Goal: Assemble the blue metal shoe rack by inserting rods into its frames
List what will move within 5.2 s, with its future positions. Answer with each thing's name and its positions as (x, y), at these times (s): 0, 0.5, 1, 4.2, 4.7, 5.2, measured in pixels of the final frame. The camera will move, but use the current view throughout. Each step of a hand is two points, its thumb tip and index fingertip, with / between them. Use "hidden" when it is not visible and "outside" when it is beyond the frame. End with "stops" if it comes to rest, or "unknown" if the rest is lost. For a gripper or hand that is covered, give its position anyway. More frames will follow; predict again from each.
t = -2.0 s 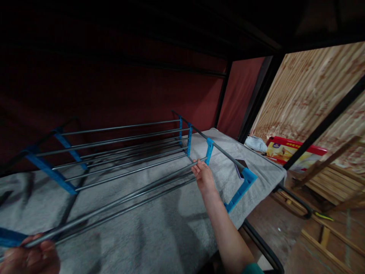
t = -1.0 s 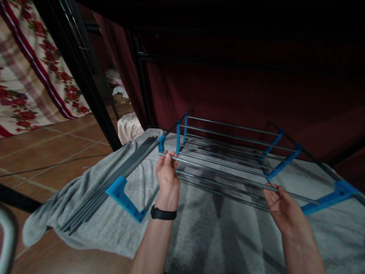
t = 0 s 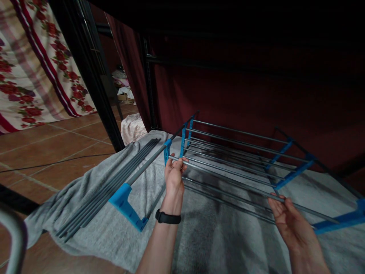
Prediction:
gray metal rod: (228, 180) (229, 183) (228, 184) (239, 182) stops
right hand: (283, 199)/(282, 198) (281, 199)/(279, 199) (282, 198)/(279, 199) (333, 229)/(346, 218) (310, 229)/(307, 217) (317, 233)/(315, 228)

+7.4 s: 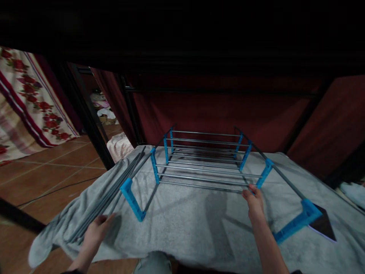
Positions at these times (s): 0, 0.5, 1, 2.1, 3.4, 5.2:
gray metal rod: (114, 194) (157, 201) (209, 208) (213, 196) (216, 195) (208, 199)
right hand: (245, 190)/(249, 186) (237, 191)/(238, 188) (248, 189)/(246, 186) (254, 194)/(255, 195) (265, 192)/(267, 193) (265, 208)/(272, 208)

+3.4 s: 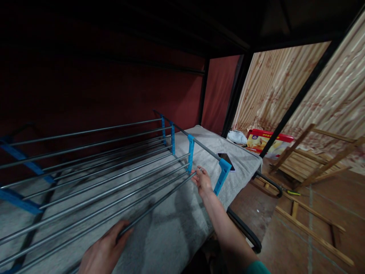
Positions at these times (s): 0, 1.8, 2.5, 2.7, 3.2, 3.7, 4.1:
gray metal rod: (153, 207) (140, 226) (118, 241) (114, 245) (112, 227) (93, 231) (72, 240)
left hand: (127, 231)/(128, 226) outside outside outside outside/(4, 271) outside/(29, 260) outside/(24, 267)
right hand: (197, 168)/(199, 168) (201, 183)/(205, 178) unknown

